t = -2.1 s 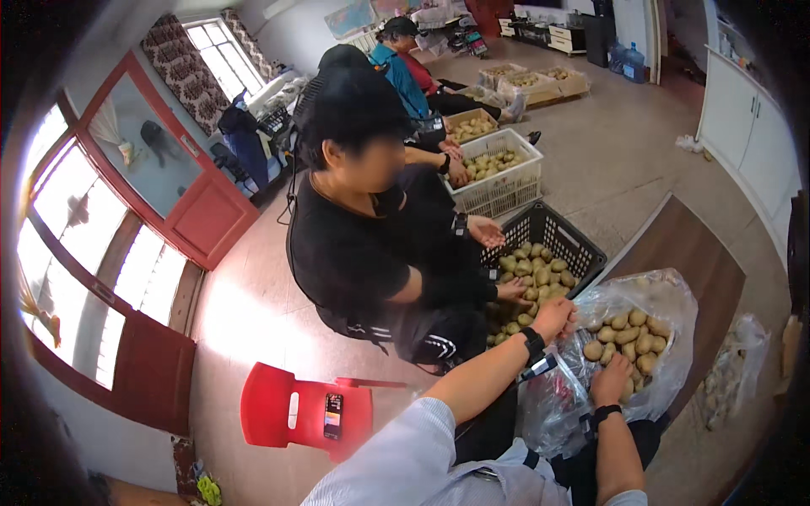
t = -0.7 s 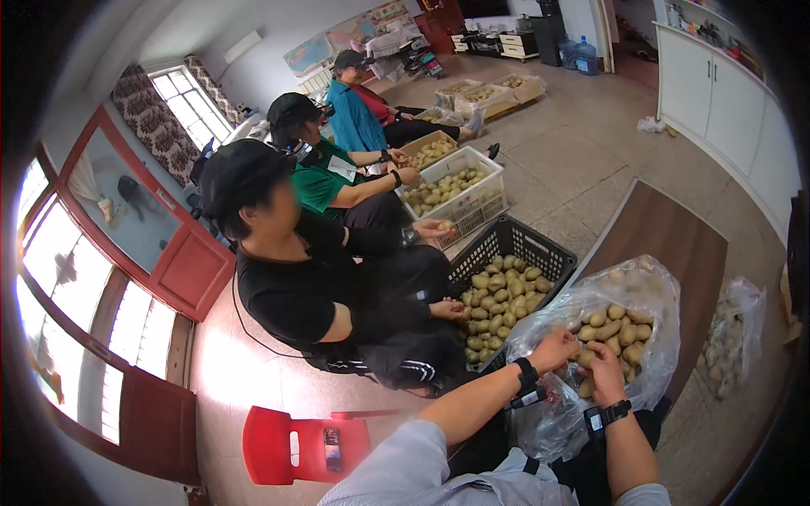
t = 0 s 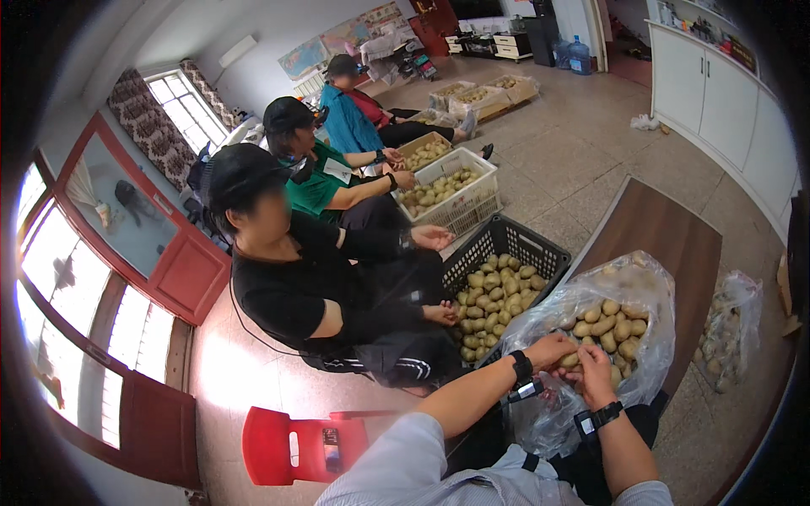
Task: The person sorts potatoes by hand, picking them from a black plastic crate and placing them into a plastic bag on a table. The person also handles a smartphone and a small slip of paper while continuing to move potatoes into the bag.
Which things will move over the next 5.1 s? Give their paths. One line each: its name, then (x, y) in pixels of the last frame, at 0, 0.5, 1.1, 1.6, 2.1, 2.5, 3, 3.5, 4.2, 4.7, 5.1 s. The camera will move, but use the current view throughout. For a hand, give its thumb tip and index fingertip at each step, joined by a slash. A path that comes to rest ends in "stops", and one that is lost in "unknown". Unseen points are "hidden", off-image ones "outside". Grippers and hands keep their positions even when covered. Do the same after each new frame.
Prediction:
yellow-brown potato: (571, 361) (569, 347) (514, 305) hidden hidden hidden hidden hidden hidden hidden hidden
yellow-brown potato: hidden hidden hidden hidden (573, 359) (570, 374) (561, 348) (534, 312) (504, 309) hidden hidden
left hand: (577, 342)/(573, 346) (573, 332)/(568, 331) (512, 298)/(513, 294) (493, 299)/(491, 302) (478, 301)/(478, 288) (500, 295)/(501, 293) (570, 328)/(574, 334) (532, 300)/(535, 300) (497, 300)/(501, 296) stops
right hand: (581, 347)/(578, 346) (575, 362)/(580, 352) (575, 380)/(583, 367) (574, 372)/(580, 359) (565, 362)/(572, 351) (573, 354)/(572, 356) (568, 337)/(569, 331) (591, 359)/(612, 343) (591, 373)/(602, 355) (593, 366)/(603, 351) (597, 353)/(603, 349)

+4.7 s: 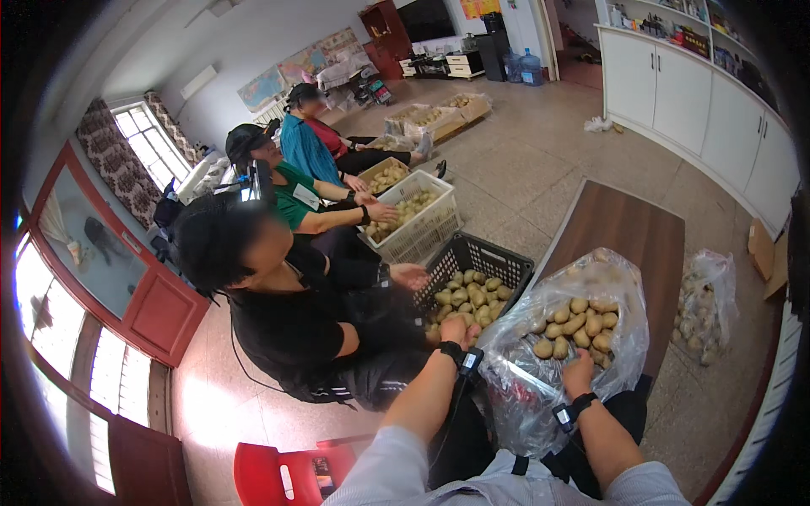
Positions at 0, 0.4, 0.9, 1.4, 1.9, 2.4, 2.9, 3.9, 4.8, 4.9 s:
yellow-brown potato: hidden (568, 367) (548, 366) (547, 369) (521, 334) (475, 320) hidden hidden hidden hidden
yellow-brown potato: hidden hidden hidden hidden hidden hidden hidden (541, 352) (490, 315) (481, 315)
left hand: (464, 315)/(466, 312) (464, 313)/(466, 307) (443, 318)/(444, 309) (466, 306)/(467, 305) (514, 319)/(519, 323) (467, 306)/(471, 306) (464, 309)/(464, 306) (530, 325)/(527, 331) (482, 302)/(490, 305) (473, 303)/(478, 306)
right hand: (570, 363)/(578, 347) (572, 350)/(578, 345) (545, 353)/(545, 345) (550, 354)/(548, 353) (517, 338)/(521, 334) (525, 353)/(525, 332) (539, 354)/(538, 346) (546, 337)/(540, 343) (572, 341)/(582, 320) (579, 339)/(589, 316)

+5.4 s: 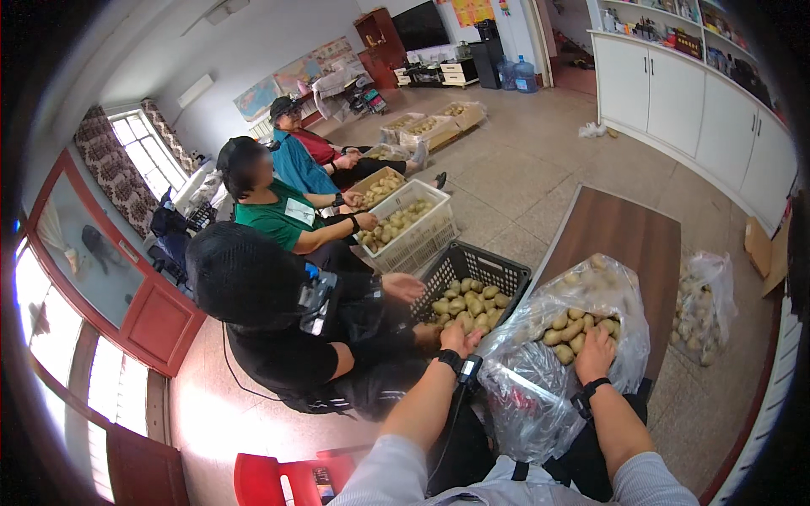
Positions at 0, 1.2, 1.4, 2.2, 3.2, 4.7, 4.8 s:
yellow-brown potato: hidden (590, 344) (588, 344) (565, 352) (506, 333) hidden hidden
left hand: (460, 314)/(463, 316) (460, 319)/(461, 317) (459, 319)/(459, 317) (485, 318)/(488, 319) (503, 317)/(508, 321) (466, 319)/(471, 320) (467, 319)/(471, 320)
right hand: (589, 344)/(593, 328) (586, 345)/(596, 332) (585, 344)/(596, 332) (568, 339)/(569, 344) (559, 354)/(565, 336) (552, 375)/(555, 359) (553, 375)/(557, 360)

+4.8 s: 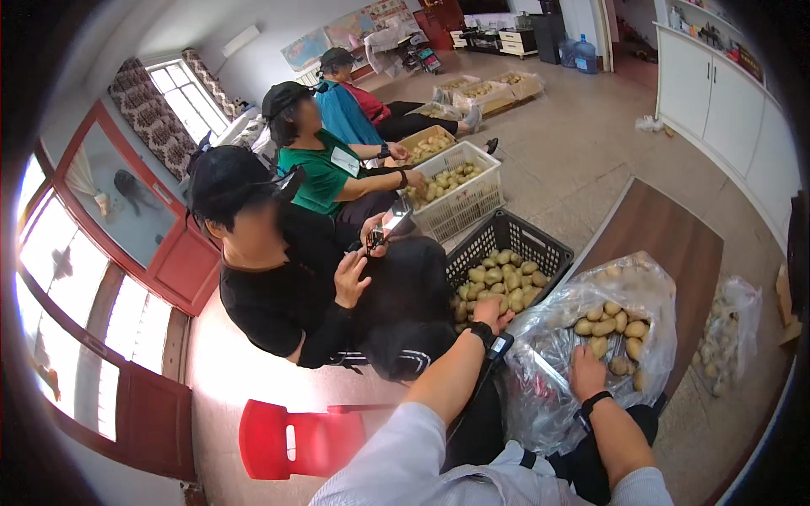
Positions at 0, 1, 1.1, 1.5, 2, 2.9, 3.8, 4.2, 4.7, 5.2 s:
yellow-brown potato: hidden (558, 330) (552, 328) (532, 312) (517, 309) (520, 305) hidden hidden hidden hidden
left hand: (499, 293)/(502, 294) (536, 299)/(539, 308) (548, 302)/(553, 316) (531, 294)/(538, 301) (514, 291)/(521, 299) (515, 291)/(520, 293) (497, 292)/(499, 290) (494, 292)/(496, 290) (504, 289)/(500, 288) (505, 293)/(507, 293)
right hand: (573, 367)/(580, 351) (558, 333)/(561, 324) (556, 327)/(560, 316) (551, 327)/(549, 298) unknown

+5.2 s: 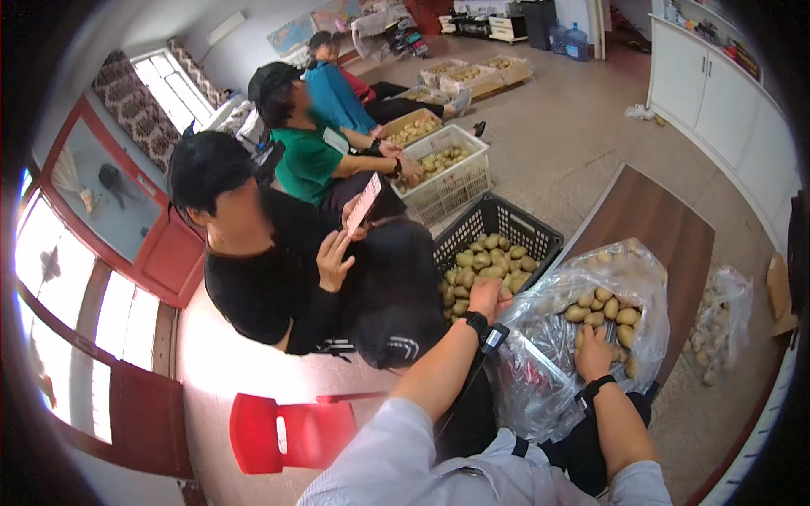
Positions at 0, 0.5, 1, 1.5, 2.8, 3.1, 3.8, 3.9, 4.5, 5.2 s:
yellow-brown potato: (581, 338) (578, 345) (589, 332) (568, 324) hidden hidden hidden hidden hidden hidden
left hand: (499, 276)/(500, 276) (512, 281)/(510, 284) (525, 284)/(524, 285) (561, 305)/(561, 314) (487, 276)/(489, 274) (487, 275)/(493, 278) (506, 277)/(511, 279) (488, 280)/(489, 277) (482, 282)/(474, 280) (517, 278)/(515, 276)
right hand: (582, 347)/(587, 327) (578, 355)/(587, 330) (582, 336)/(593, 323) (567, 324)/(564, 325) (592, 339)/(603, 331) (596, 343)/(609, 335) (605, 355)/(609, 347) (593, 347)/(596, 339) (585, 336)/(590, 327) (584, 332)/(593, 317)

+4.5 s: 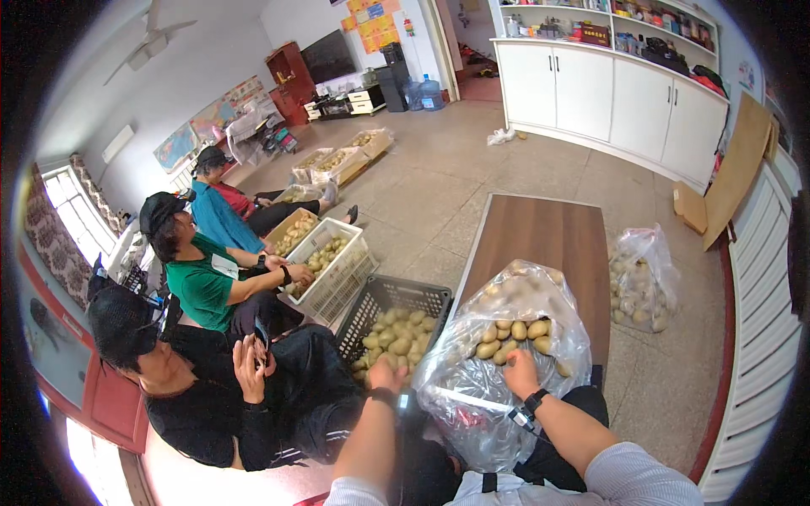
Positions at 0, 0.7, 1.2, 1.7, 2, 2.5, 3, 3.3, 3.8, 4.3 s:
yellow-brown potato: (510, 361) (518, 358) (476, 357) (455, 349) (422, 347) hidden hidden hidden hidden hidden
yellow-brown potato: hidden hidden hidden hidden hidden hidden (499, 338) (501, 347) (505, 348) (466, 354)
left hand: (400, 356)/(393, 357) (424, 343)/(424, 342) (459, 346)/(466, 352) (444, 338)/(454, 348) (413, 341)/(422, 346) (404, 349)/(412, 350) (416, 344)/(417, 342) (439, 342)/(439, 341) (456, 350)/(454, 350) (453, 343)/(463, 348)
right hand: (512, 365)/(512, 355) (509, 362)/(512, 346) (475, 357)/(477, 343) (485, 355)/(486, 341) (500, 368)/(496, 349) (504, 357)/(497, 344) (501, 361)/(499, 355) (504, 366)/(503, 363) (502, 365)/(505, 352) (467, 357)/(466, 340)

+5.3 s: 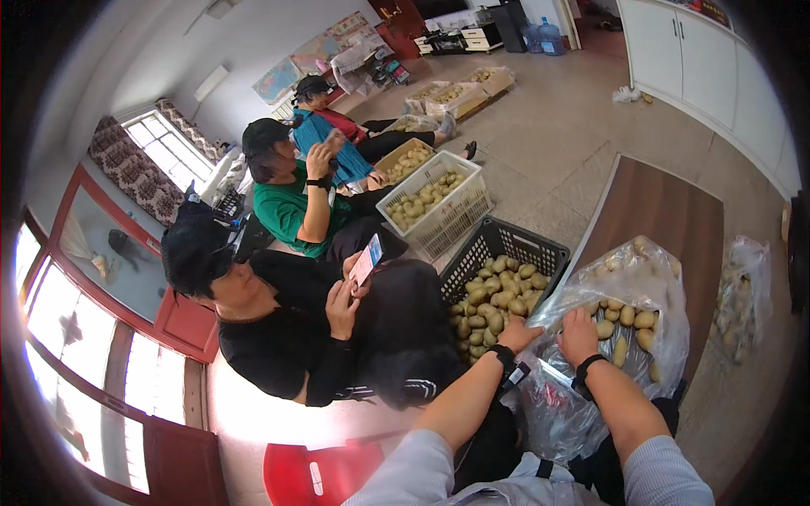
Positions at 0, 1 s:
left hand: (541, 327)/(520, 319) (531, 312)/(525, 312)
right hand: (560, 336)/(569, 314) (587, 357)/(585, 351)

